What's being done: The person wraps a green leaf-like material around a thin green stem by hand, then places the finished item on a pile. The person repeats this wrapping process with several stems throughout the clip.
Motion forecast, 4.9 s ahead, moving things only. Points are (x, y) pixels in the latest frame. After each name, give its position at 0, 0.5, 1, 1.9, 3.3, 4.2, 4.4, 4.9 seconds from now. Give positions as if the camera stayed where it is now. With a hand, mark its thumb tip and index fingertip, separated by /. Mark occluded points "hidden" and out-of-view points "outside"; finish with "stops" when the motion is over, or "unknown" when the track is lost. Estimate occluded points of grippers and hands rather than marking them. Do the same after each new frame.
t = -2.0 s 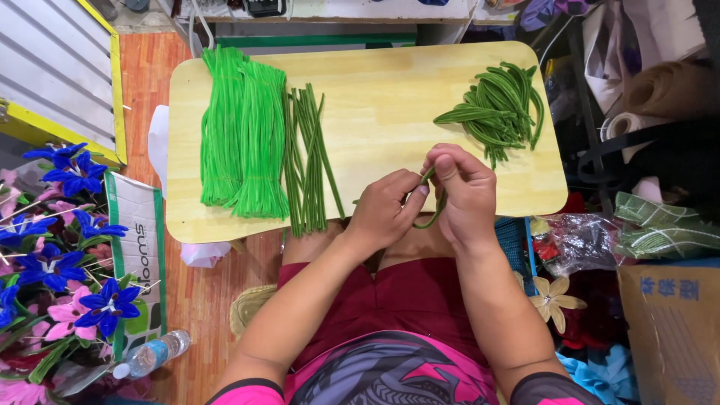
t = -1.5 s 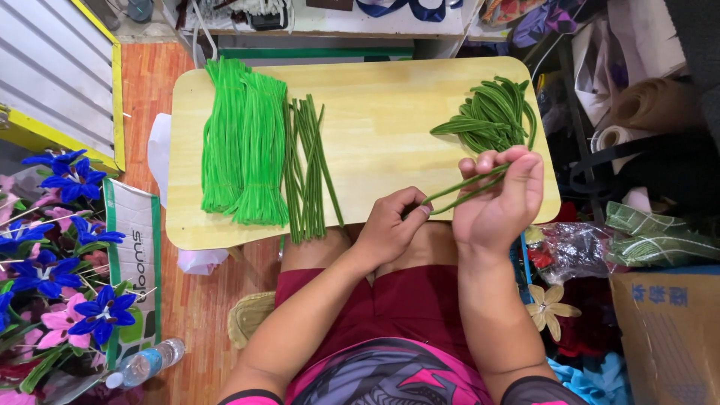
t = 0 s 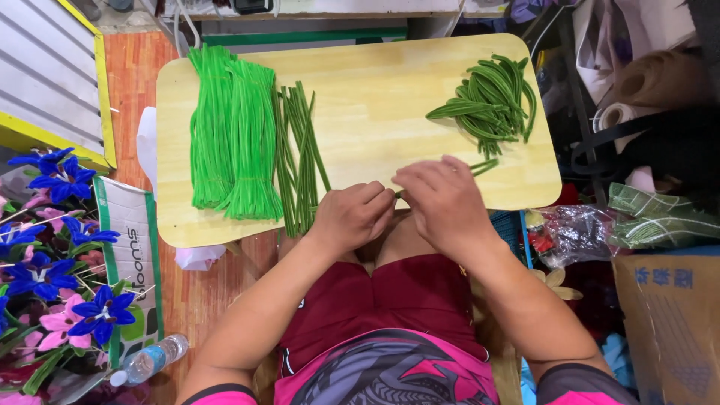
dark green pipe cleaner leaf: (422, 189) (393, 202) (411, 208) (422, 216) (430, 210) (414, 186) (406, 191) (397, 197)
left hand: (395, 203)/(381, 203) (383, 208)/(377, 206) (390, 201)/(390, 193) (402, 210)/(397, 208) (413, 217)/(412, 229) (405, 200)/(397, 207) (403, 196)/(405, 205) (394, 200)/(398, 198)
right hand: (399, 191)/(395, 181) (412, 215)/(411, 208) (409, 195)/(399, 198) (407, 207)/(408, 219) (420, 215)/(419, 215) (413, 191)/(417, 196) (412, 188)/(412, 185) (393, 185)/(407, 180)

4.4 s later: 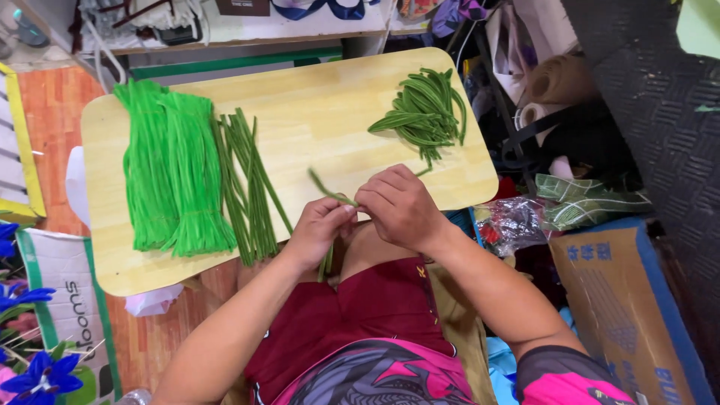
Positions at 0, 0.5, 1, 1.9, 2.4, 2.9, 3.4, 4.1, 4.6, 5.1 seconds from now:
dark green pipe cleaner leaf: (351, 204) (343, 211) (346, 179) (346, 161) (339, 166) (339, 163) (342, 167) (340, 164) (340, 177) (341, 192)
left hand: (351, 208)/(354, 217) (341, 214)/(345, 212) (336, 171)/(340, 168) (337, 154)/(335, 145) (325, 159)/(331, 158) (324, 147)/(325, 140) (331, 153)/(329, 151) (327, 152)/(331, 149) (323, 170)/(326, 155) (327, 178)/(326, 174)
right hand: (355, 201)/(355, 198) (336, 200)/(349, 193) (340, 162)/(342, 160) (347, 153)/(346, 147) (343, 160)/(336, 158) (342, 162)/(337, 157) (344, 165)/(337, 159) (344, 167)/(339, 162) (349, 182)/(342, 185) (343, 194)/(336, 194)

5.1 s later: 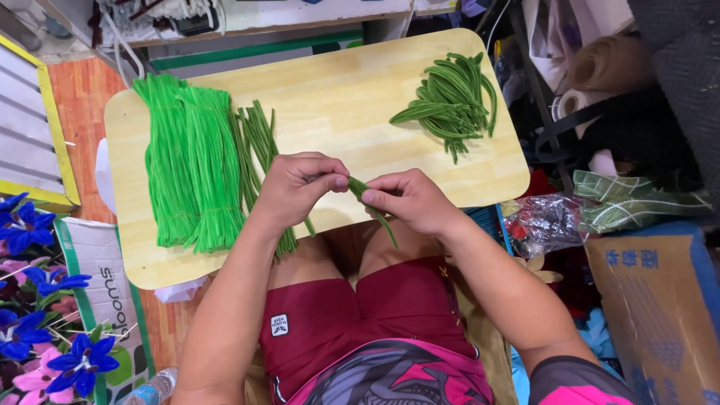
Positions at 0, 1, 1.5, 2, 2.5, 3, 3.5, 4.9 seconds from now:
dark green pipe cleaner leaf: (362, 194) (359, 162) (347, 171) (348, 140) (348, 142) (362, 129) (393, 135) (394, 184)
left hand: (348, 180)/(348, 175) (328, 141)/(315, 134) (314, 149)/(303, 142) (381, 191)/(383, 150) (365, 169)/(380, 134) (365, 148)/(387, 115) (405, 160)/(426, 119) (392, 179)/(380, 194)
right hand: (365, 195)/(358, 195) (389, 181)/(381, 180) (376, 186)/(373, 195) (374, 164)/(374, 181) (374, 155)/(379, 132) (393, 146)/(400, 130) (427, 153)/(442, 135) (402, 183)/(400, 181)

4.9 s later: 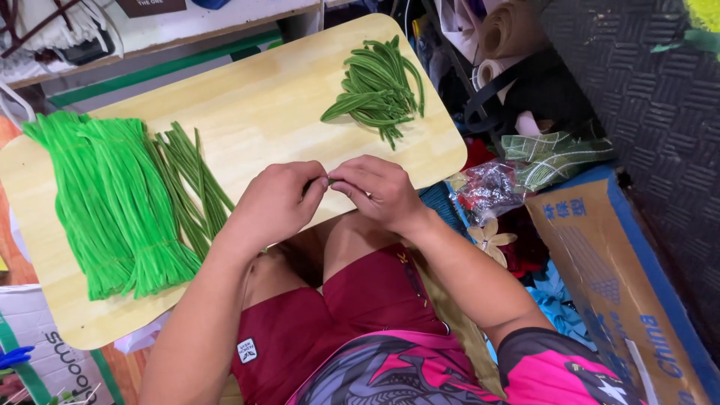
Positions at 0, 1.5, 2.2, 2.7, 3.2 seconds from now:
dark green pipe cleaner leaf: (324, 182) (324, 169) (343, 222) (330, 172) (314, 169)
left hand: (321, 178)/(314, 195) (324, 166)/(327, 176) (340, 218)/(341, 229) (328, 172)/(337, 176) (313, 166)/(319, 177)
right hand: (331, 180)/(328, 178) (332, 163)/(329, 165) (349, 217)/(347, 219) (336, 169)/(343, 171) (327, 176)/(326, 172)

